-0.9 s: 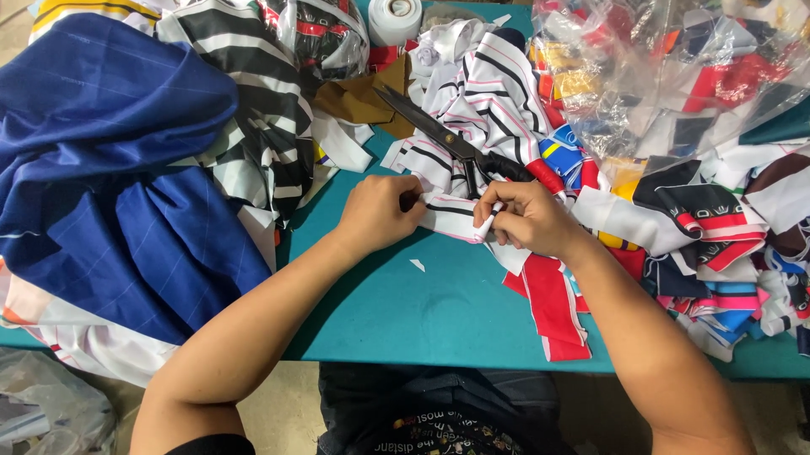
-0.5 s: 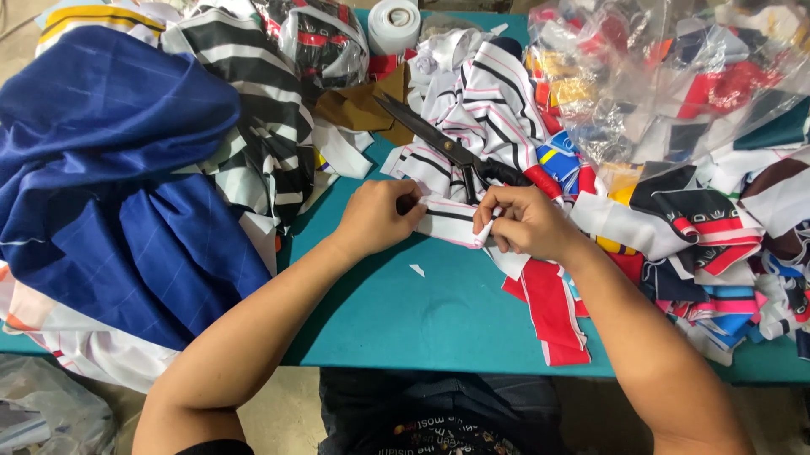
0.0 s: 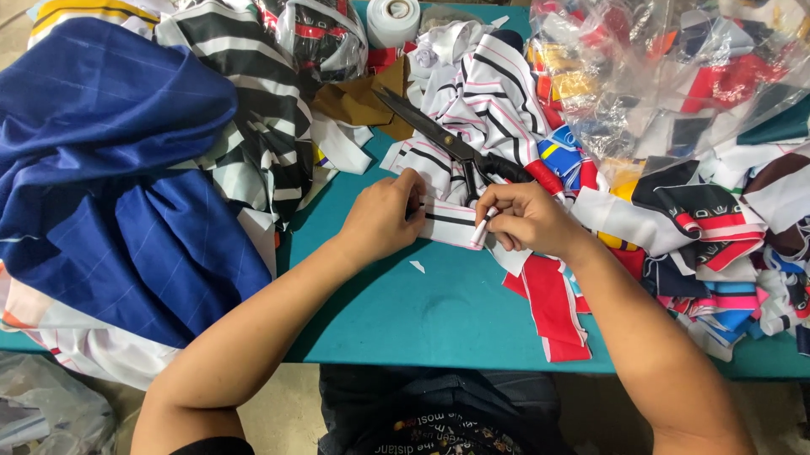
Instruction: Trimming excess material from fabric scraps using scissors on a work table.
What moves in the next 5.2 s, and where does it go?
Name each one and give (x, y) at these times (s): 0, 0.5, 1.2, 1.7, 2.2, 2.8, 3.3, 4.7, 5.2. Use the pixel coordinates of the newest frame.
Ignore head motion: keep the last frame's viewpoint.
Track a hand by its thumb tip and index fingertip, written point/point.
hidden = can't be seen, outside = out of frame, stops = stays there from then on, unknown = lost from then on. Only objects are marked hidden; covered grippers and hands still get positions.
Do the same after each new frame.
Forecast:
left hand: (417, 215)/(419, 198) (431, 216)/(434, 193) (456, 233)/(454, 222) (449, 236)/(457, 211) (441, 219)/(452, 203) (437, 208)/(454, 199) (451, 211)/(460, 196) (438, 211)/(443, 207) (435, 215)/(444, 214)
right hand: (491, 225)/(478, 227) (493, 224)/(478, 225) (459, 234)/(447, 205) (494, 244)/(487, 216) (492, 201)/(462, 158) (461, 203)/(465, 176) (459, 213)/(461, 211) (460, 214)/(457, 209) (464, 207)/(462, 202)

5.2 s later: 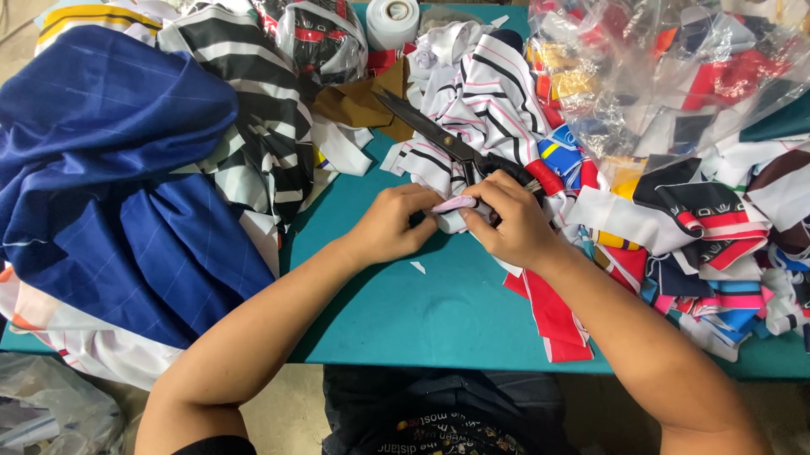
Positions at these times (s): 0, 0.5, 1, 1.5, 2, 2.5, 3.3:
white fabric strip with black and pink stripes: (453, 210) (451, 216) (454, 203) (452, 216) (452, 222) (453, 215) (505, 159)
left hand: (435, 215)/(444, 214) (446, 222)/(450, 220) (444, 205)/(453, 205) (448, 212)/(455, 201) (443, 204)/(453, 206) (445, 215)/(442, 201) (497, 160)/(503, 160)
right hand: (465, 206)/(463, 202) (461, 207)/(459, 201) (454, 209)/(454, 198) (460, 215)/(455, 209) (468, 214)/(454, 214) (459, 220)/(457, 207) (508, 164)/(507, 159)

